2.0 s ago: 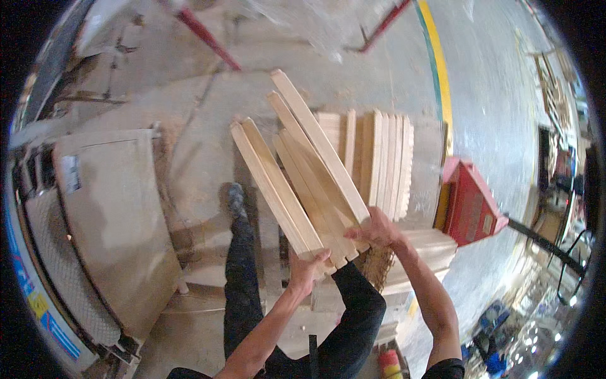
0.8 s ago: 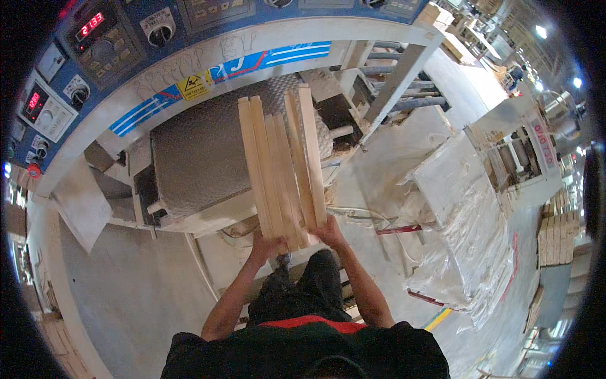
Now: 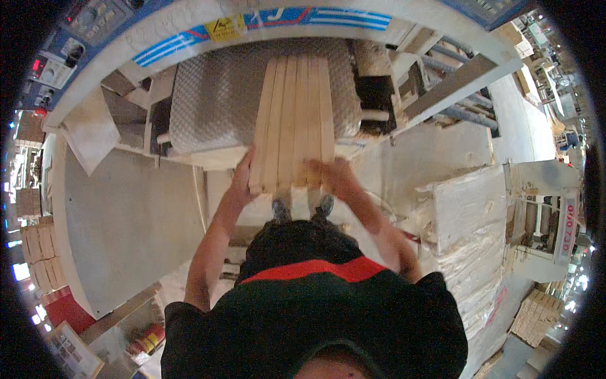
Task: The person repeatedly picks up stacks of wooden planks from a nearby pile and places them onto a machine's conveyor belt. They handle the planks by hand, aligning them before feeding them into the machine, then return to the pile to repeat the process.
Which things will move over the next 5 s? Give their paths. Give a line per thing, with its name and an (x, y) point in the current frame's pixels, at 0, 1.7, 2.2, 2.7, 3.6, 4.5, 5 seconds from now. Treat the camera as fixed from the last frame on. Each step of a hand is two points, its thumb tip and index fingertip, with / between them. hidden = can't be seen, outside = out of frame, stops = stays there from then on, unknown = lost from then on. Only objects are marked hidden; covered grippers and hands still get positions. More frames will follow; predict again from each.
bundle of wooden planks: (294, 123) (297, 119) (297, 118) (296, 108) (295, 87) (281, 72) hidden
left hand: (255, 146)/(271, 145) (288, 170)/(288, 163) (286, 169)/(287, 164) (277, 154)/(285, 154) (280, 140)/(285, 140) (305, 177)/(308, 178) (303, 225)/(301, 222)
right hand: (308, 166)/(310, 167) (314, 167)/(317, 166) (313, 167)/(315, 166) (315, 155)/(314, 155) (317, 137)/(314, 139) (349, 204)/(344, 205) (291, 289)/(288, 289)

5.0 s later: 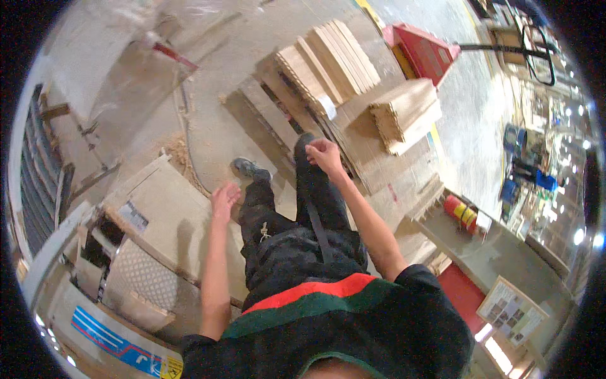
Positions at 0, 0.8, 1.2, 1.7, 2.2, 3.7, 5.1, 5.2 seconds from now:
bundle of wooden planks: (343, 59) (343, 59) (345, 75) (348, 77) (343, 72) (342, 73) (172, 265) (167, 279)
left hand: (227, 184)/(229, 181) (319, 72)/(306, 72) (337, 67)/(327, 67) (338, 66)/(327, 65) (337, 72)/(323, 68) (375, 72)/(371, 74) (234, 225)/(231, 219) (216, 237)/(214, 230)
right hand: (306, 146)/(309, 147) (359, 76)/(369, 68) (357, 78)/(369, 70) (357, 84)/(369, 77) (349, 96)/(359, 93) (368, 62)/(363, 58) (203, 222)/(194, 210) (186, 242)/(180, 230)

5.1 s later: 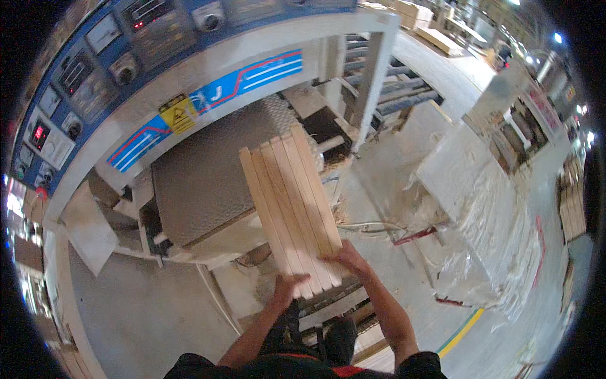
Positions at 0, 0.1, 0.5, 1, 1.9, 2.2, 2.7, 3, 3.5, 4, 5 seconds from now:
bundle of wooden planks: (290, 210) (273, 193) (263, 176) (264, 162) (258, 161) (254, 159) (251, 149) (250, 145) (248, 142) (248, 142) hidden
left hand: (304, 280)/(306, 277) (293, 257)/(294, 255) (271, 226)/(270, 222) (274, 213)/(271, 213) (268, 211)/(270, 210) (259, 207)/(263, 208) (255, 205)/(263, 205) (257, 204)/(267, 203) (268, 214)/(278, 213) (305, 250)/(309, 252) (375, 342)/(382, 350)
right hand: (319, 258)/(324, 250) (307, 236)/(311, 229) (290, 206)/(290, 205) (289, 191)/(290, 192) (287, 190)/(286, 189) (287, 183)/(285, 186) (291, 182)/(287, 188) (293, 181)/(287, 186) (313, 195)/(308, 197) (326, 285)/(327, 288) (353, 354)/(349, 351)

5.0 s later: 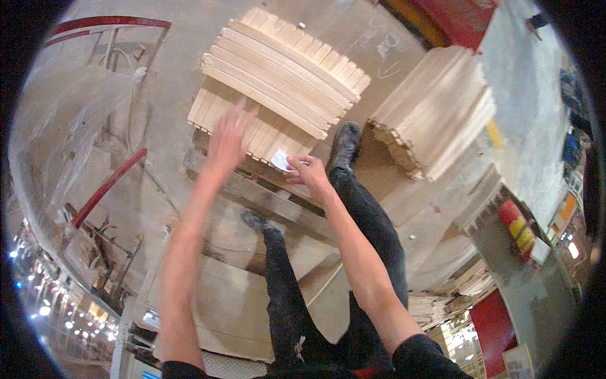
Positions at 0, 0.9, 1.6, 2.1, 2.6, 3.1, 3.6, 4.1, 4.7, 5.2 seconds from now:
bundle of wooden planks: (279, 78) (275, 81) (261, 99) (266, 99) (264, 101) (263, 101) (268, 101) (232, 140) (169, 365) (188, 351)
white paper slip: (281, 161) (277, 144) (277, 144) (277, 144) (277, 144) (277, 144) hidden hidden hidden hidden
left hand: (238, 142)/(248, 112) (235, 76)/(226, 56) (236, 103)/(232, 97) (241, 103)/(239, 96) (240, 104)/(239, 96) (241, 104)/(240, 98) (247, 114)/(246, 105) (218, 212)/(213, 193) (206, 373)/(199, 369) (201, 354)/(202, 347)
right hand: (289, 158)/(289, 160) (279, 116)/(284, 113) (261, 122)/(276, 112) (274, 113)/(287, 110) (270, 121)/(279, 116) (270, 125)/(278, 121) (262, 128)/(268, 122) (243, 222)/(249, 208) (194, 377)/(189, 368) (186, 351)/(181, 339)

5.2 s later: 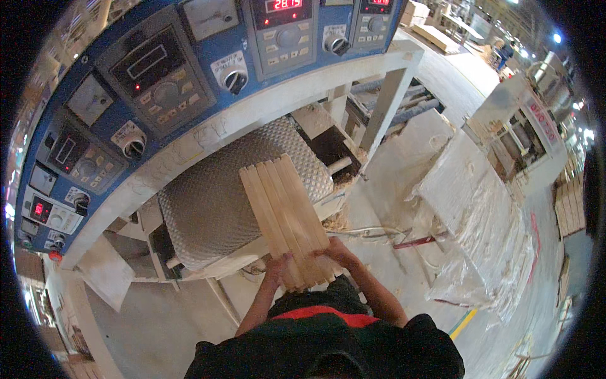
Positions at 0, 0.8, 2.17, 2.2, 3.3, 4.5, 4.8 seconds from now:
bundle of wooden planks: (287, 220) (278, 208) (268, 187) (268, 185) (259, 170) hidden hidden
left hand: (289, 255)/(286, 249) (279, 246)/(275, 241) (263, 229)/(270, 226) (264, 230)/(271, 226) (305, 240)/(310, 243) (366, 355)/(365, 350) (370, 353)/(371, 344)
right hand: (313, 256)/(318, 250) (307, 238)/(307, 233) (300, 214)/(298, 216) (301, 213)/(298, 216) (339, 241)/(336, 242) (371, 371)/(372, 375) (371, 366)/(371, 370)

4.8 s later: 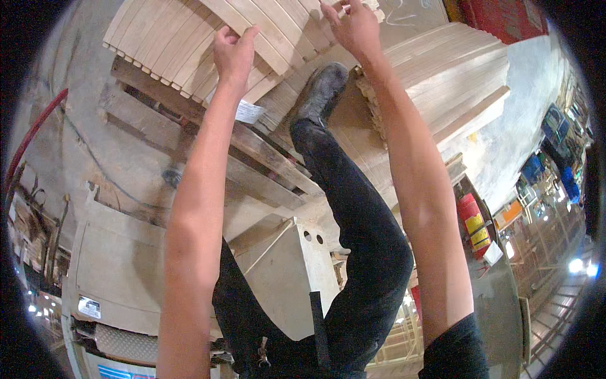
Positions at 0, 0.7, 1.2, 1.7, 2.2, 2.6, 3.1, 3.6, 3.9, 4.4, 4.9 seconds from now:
bundle of wooden planks: (270, 24) (227, 20) (212, 4) (222, 58) (210, 69) (250, 82) (243, 88) (91, 290) hidden outside outside
white paper slip: (248, 112) (209, 93) (183, 82) hidden hidden hidden hidden (105, 165) (105, 165) hidden hidden
left hand: (254, 29)/(230, 29) (188, 6)/(167, 3) (155, 13)/outside (221, 25)/(227, 3) (188, 127)/(195, 124) (258, 127)/(263, 129) (257, 129)/(260, 120) (184, 288)/(183, 262) (151, 361)/(141, 346) (146, 341)/(139, 329) (139, 344)/(136, 334)
right hand: (320, 11)/(343, 3) (220, 63)/(235, 68) (157, 90)/(159, 86) (145, 96)/(148, 85) (297, 89)/(313, 83) (284, 107)/(289, 98) (274, 117)/(277, 100) (187, 284)/(184, 262) (138, 367)/(125, 352) (127, 354)/(124, 344) (123, 348)/(121, 337)

